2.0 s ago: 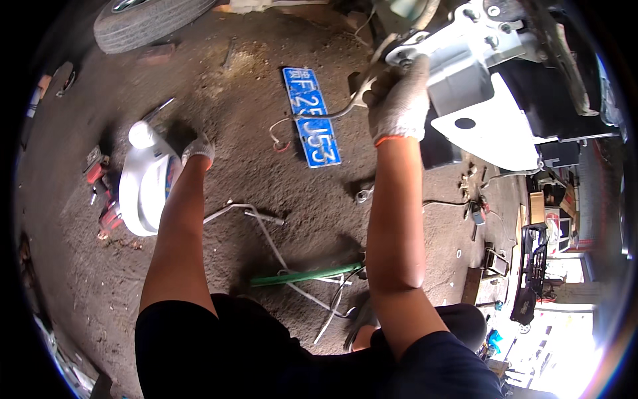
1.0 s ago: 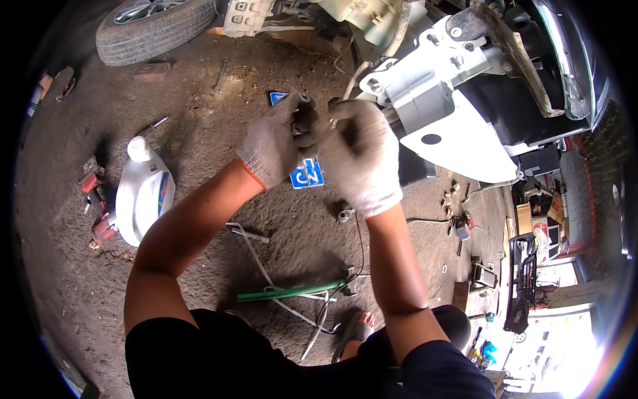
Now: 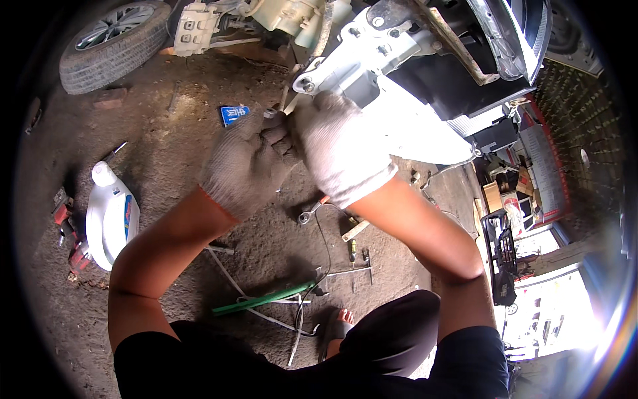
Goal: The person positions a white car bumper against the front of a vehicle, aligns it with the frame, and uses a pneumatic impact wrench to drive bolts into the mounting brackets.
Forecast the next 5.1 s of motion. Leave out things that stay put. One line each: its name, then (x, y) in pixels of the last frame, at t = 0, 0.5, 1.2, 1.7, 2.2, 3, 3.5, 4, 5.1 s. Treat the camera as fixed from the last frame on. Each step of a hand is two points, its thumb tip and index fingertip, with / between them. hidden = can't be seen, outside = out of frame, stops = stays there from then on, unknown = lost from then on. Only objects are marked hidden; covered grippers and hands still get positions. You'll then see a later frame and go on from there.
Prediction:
small silver nut: (327, 79) (382, 50) hidden hidden (379, 48) (379, 48) hidden hidden hidden
small silver nut: (269, 114) (307, 158) (315, 159) (314, 163) (310, 150) (303, 122) hidden hidden hidden
left hand: (260, 110)/(289, 116) (302, 150)/(309, 164) (311, 154)/(316, 166) (309, 154)/(315, 170) (316, 138)/(322, 152) (288, 127)/(285, 111) (295, 120)/(315, 119) (302, 133)/(321, 137) (308, 146)/(323, 149)
right hand: (302, 122)/(314, 115) (384, 58)/(396, 58) (385, 43)/(387, 61) (381, 46)/(390, 61) (405, 50)/(406, 58) (320, 126)/(304, 103) (345, 34)/(363, 37) (355, 24)/(375, 35) (352, 26)/(363, 40)

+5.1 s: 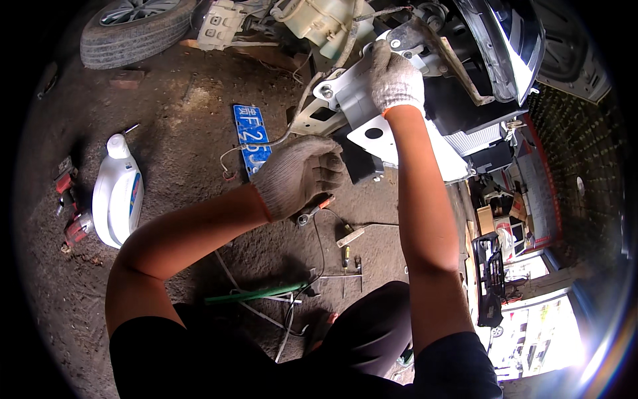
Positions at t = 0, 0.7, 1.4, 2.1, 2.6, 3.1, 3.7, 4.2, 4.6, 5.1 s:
left hand: (325, 145)/(338, 149) (328, 146)/(340, 152) (326, 153)/(336, 160) (326, 153)/(335, 162) (326, 152)/(335, 160) (323, 152)/(333, 161) (322, 155)/(330, 163) (317, 151)/(327, 156) (381, 202)/(398, 179) (469, 171)/(487, 150)
right hand: (374, 46)/(380, 58) (372, 46)/(377, 59) (374, 40)/(381, 60) (372, 46)/(379, 61) (369, 44)/(379, 60) (369, 46)/(382, 53) (377, 43)/(383, 59) (377, 44)/(382, 62) (378, 58)/(392, 67) (393, 237)/(391, 234)

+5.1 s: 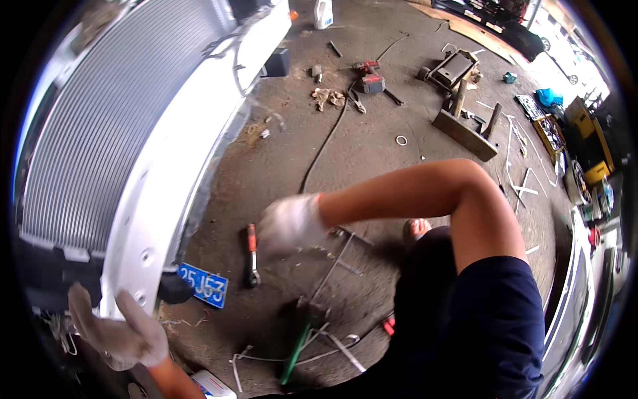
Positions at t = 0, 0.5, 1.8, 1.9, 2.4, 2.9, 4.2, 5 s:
red and grey cordless impact wrench: (369, 77) (377, 65) (395, 119) (392, 107) (387, 43) (386, 33) (298, 13) (285, 12)
left hand: (111, 294)/(73, 288) (188, 102)/(166, 76) (213, 79)/(188, 90) (209, 90)/(185, 103) (228, 81)/(194, 96) (242, 59)/(214, 71) (217, 85)/(195, 95) (223, 83)/(197, 91)
right hand: (280, 250)/(277, 247) (366, 87)/(367, 73) (387, 117)/(391, 122) (385, 105)/(387, 110) (378, 60)/(365, 50) (380, 61)/(340, 54) (285, 17)/(284, 18) (309, 13)/(302, 10)

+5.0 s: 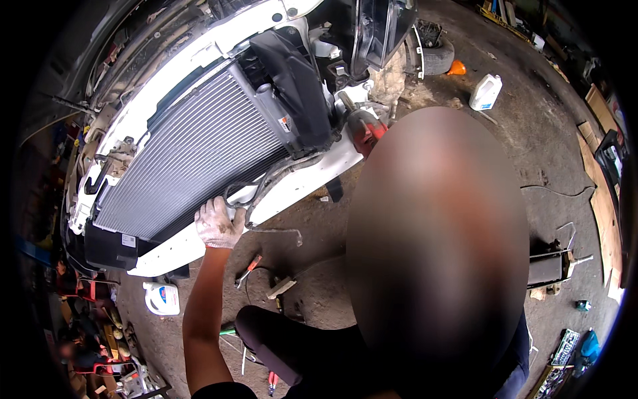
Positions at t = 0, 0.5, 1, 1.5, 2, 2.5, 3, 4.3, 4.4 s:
red and grey cordless impact wrench: (367, 132) (388, 135) (405, 135) (409, 135) (408, 132) (406, 137) (410, 133) (382, 167) (383, 167)
left hand: (244, 207)/(222, 205) (243, 203)/(221, 205) (240, 203)/(219, 203) (242, 203)/(219, 202) (238, 206)/(219, 204) (239, 205)/(219, 205) (238, 203)/(218, 203) (225, 211)/(207, 204) (225, 211)/(207, 205)
right hand: (394, 149)/(395, 134) (397, 137)/(398, 124) (404, 138)/(397, 131) (396, 142)/(398, 122) (397, 137)/(397, 122) (387, 144)/(386, 124) (394, 139)/(392, 133) (386, 169)/(385, 155) (388, 168)/(385, 155)

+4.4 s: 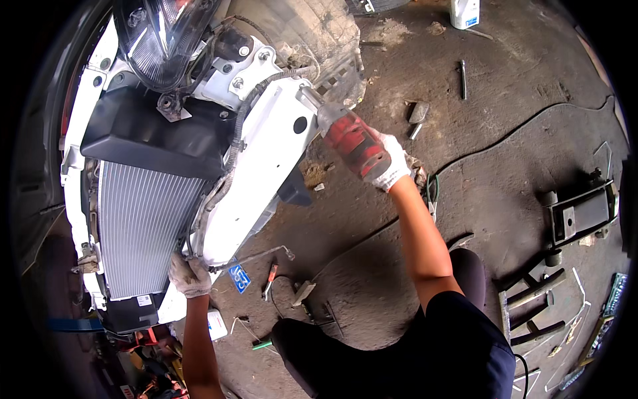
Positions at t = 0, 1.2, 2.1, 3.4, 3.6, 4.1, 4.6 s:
red and grey cordless impact wrench: (353, 142) (338, 178) (312, 166) (392, 244) (295, 311) (234, 325) (199, 322)
left hand: (195, 256)/(182, 253) (171, 261)/(148, 249) (149, 264)/(128, 250) (184, 254)/(180, 251) (199, 288)/(186, 284) (229, 343)/(210, 332) (213, 334)/(198, 315)
right hand: (359, 140)/(351, 124) (332, 184)/(327, 169) (319, 176)/(321, 164) (361, 242)/(360, 228) (283, 320)/(274, 310) (236, 335)/(237, 329) (206, 319)/(207, 312)

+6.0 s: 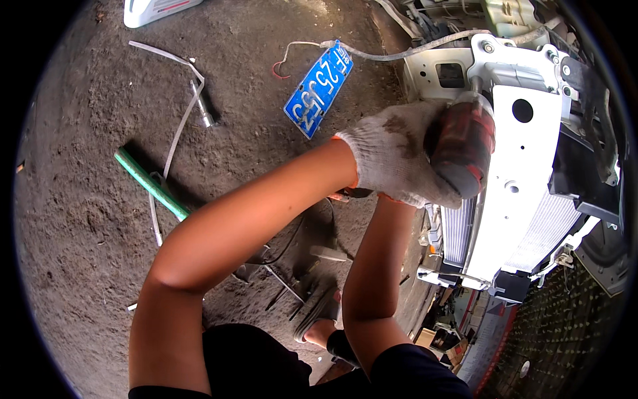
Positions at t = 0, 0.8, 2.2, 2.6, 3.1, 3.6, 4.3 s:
red and grey cordless impact wrench: (461, 145) (459, 107) (516, 160) (538, 123) (517, 107) (521, 88) (504, 58)
left hand: (451, 204)/(460, 117) (449, 156)/(474, 83) (528, 267)/(571, 156) (557, 204)/(578, 126) (560, 200)/(565, 125) (561, 176)/(560, 97) (556, 136)/(554, 54)
right hand: (468, 117)/(458, 103) (462, 74)/(442, 62) (472, 147)/(480, 109) (500, 116)/(504, 86) (467, 92)/(449, 77) (472, 82)/(455, 79) (447, 43)/(453, 46)

